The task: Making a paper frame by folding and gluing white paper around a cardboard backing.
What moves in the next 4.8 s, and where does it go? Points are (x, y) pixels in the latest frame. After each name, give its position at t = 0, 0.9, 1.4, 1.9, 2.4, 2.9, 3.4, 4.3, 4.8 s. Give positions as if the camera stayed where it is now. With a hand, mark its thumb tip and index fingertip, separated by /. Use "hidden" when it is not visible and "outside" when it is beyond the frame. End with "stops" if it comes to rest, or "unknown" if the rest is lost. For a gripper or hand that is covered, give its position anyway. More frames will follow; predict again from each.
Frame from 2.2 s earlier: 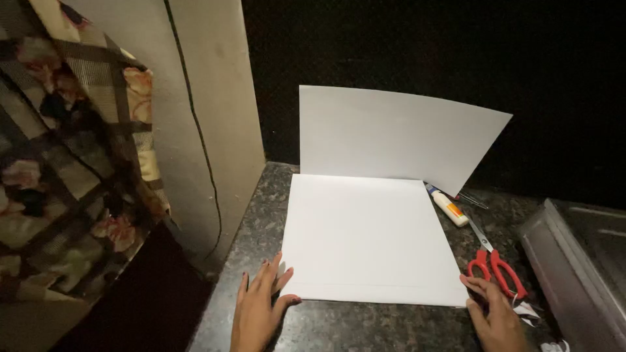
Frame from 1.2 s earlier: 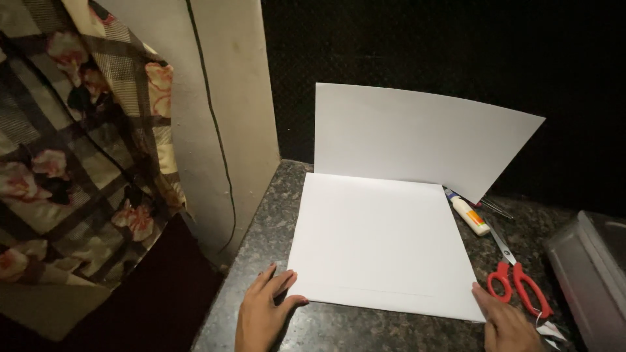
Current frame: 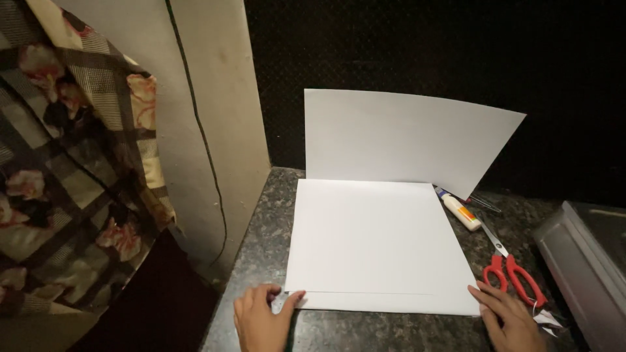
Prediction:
cardboard wrapped in folded white paper: (374, 241) (378, 251) (374, 254) (373, 256) (373, 257) (375, 255) (397, 227) (398, 225) (385, 242)
left hand: (300, 296)/(276, 293) (305, 295)/(278, 298) (288, 288)/(290, 301) (288, 290)/(289, 305) (288, 291)/(289, 307) (288, 297)/(289, 308) (293, 289)/(293, 280) (292, 283)/(294, 273) (295, 297)/(288, 295)
right hand: (483, 307)/(473, 289) (473, 299)/(487, 289) (468, 302)/(477, 300) (471, 306)/(473, 300) (470, 306)/(472, 301) (476, 308)/(480, 305) (482, 299)/(486, 292) (479, 296)/(482, 287) (481, 303)/(486, 303)

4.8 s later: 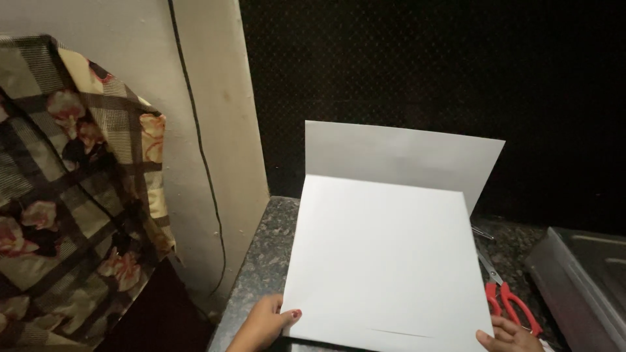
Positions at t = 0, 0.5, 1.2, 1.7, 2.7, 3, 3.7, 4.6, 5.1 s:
cardboard wrapped in folded white paper: (385, 262) (373, 278) (375, 271) stops
left hand: (298, 313)/(291, 312) (296, 321)/(288, 321) (300, 313)/(296, 316) (300, 312)/(287, 312) (305, 321)/(302, 316) (308, 320)/(302, 314) (306, 318)/(299, 310) (307, 332)/(301, 308) (306, 313)/(294, 315)
right hand: (483, 324)/(488, 325) (477, 326)/(480, 330) (473, 321)/(472, 320) (472, 325)/(477, 325) (471, 324)/(472, 322) (472, 326)/(471, 317) (473, 330)/(478, 315) (481, 334)/(482, 315) (481, 335)/(486, 318)

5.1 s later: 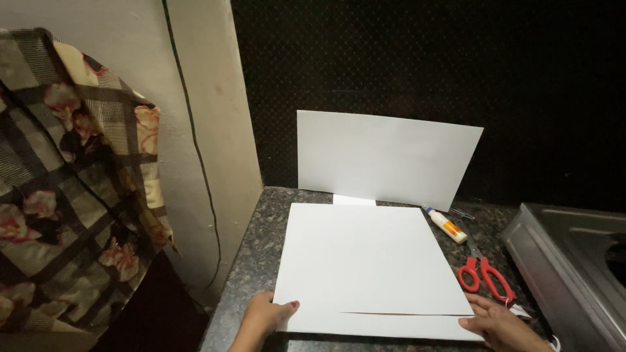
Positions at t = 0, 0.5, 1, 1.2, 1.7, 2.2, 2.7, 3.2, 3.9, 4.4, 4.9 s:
left hand: (294, 305)/(283, 309) (294, 311)/(282, 314) (295, 310)/(273, 297) (297, 310)/(270, 294) (316, 341)/(279, 282) (318, 347)/(288, 296) (317, 345)/(289, 294) (319, 344)/(288, 298) (315, 345)/(290, 293) (306, 344)/(289, 294) (313, 341)/(288, 295)
right hand: (463, 318)/(468, 301) (458, 305)/(456, 304) (458, 309)/(464, 294) (457, 309)/(465, 291) (456, 308)/(453, 302) (449, 314)/(449, 302) (450, 339)/(442, 302) (448, 332)/(443, 301) (448, 332)/(443, 301) (449, 332)/(443, 301) (449, 330)/(446, 296)

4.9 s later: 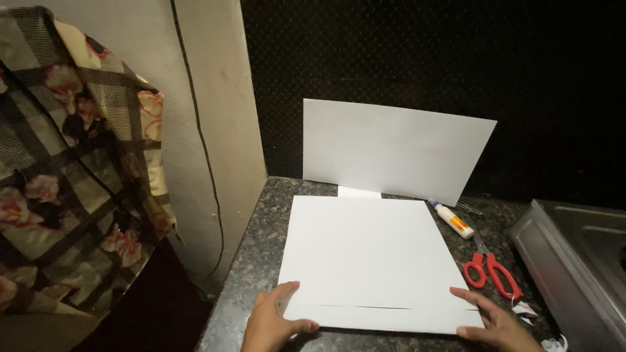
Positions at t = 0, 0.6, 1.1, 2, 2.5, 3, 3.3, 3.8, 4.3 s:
left hand: (318, 334)/(293, 287) (323, 339)/(289, 284) (321, 337)/(288, 282) (326, 335)/(295, 283) (298, 311)/(281, 280) (290, 303)/(281, 281) (292, 301)/(277, 284) (305, 298)/(279, 280) (321, 321)/(293, 278)
right hand: (455, 327)/(453, 293) (454, 314)/(455, 291) (451, 331)/(446, 299) (452, 326)/(446, 306) (453, 322)/(454, 299) (470, 301)/(471, 285) (468, 301)/(472, 290) (463, 299)/(470, 285) (460, 308)/(460, 282)

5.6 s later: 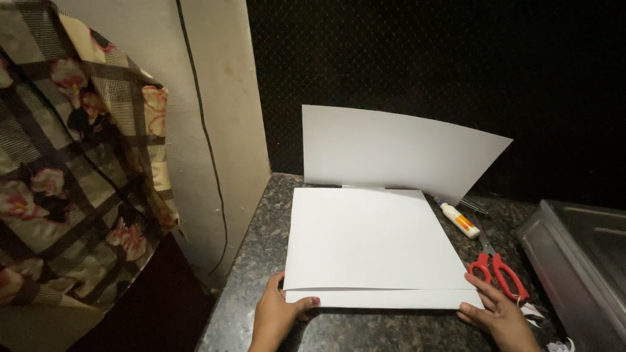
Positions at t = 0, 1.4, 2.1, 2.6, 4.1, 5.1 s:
cardboard wrapped in folded white paper: (370, 244) (369, 268) (370, 270) (370, 268) (366, 272) (364, 275)
left hand: (316, 302)/(286, 276) (292, 279)/(293, 291) (288, 282)/(285, 280) (304, 285)/(288, 293) (291, 288)/(271, 274) (287, 293)/(277, 286)
right hand: (465, 303)/(467, 279) (461, 298)/(463, 284) (466, 296)/(464, 286) (465, 295)/(463, 283) stops

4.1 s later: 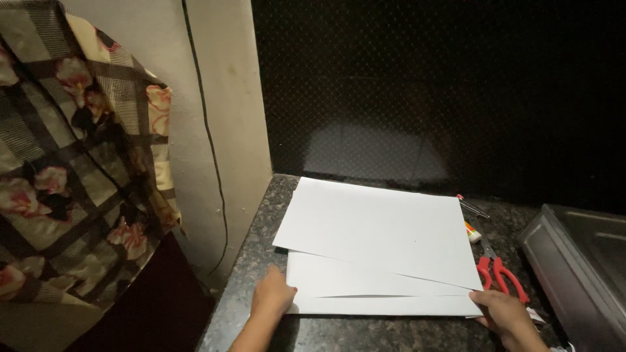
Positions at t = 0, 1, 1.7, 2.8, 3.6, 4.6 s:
cardboard wrapped in folded white paper: (370, 274) (367, 276) (368, 278) (370, 259) stops
loose white paper sheet: (379, 227) (379, 227) (379, 227) (376, 226) (497, 128) (525, 53)
left hand: (295, 289)/(275, 275) (291, 294)/(280, 287) (291, 293)/(277, 288) (379, 321)/(367, 284) (489, 58)/outside (421, 6)/outside
right hand: (475, 293)/(471, 295) (471, 294)/(478, 294) (473, 294)/(481, 301) (474, 254)/(474, 259) outside (624, 18)/outside

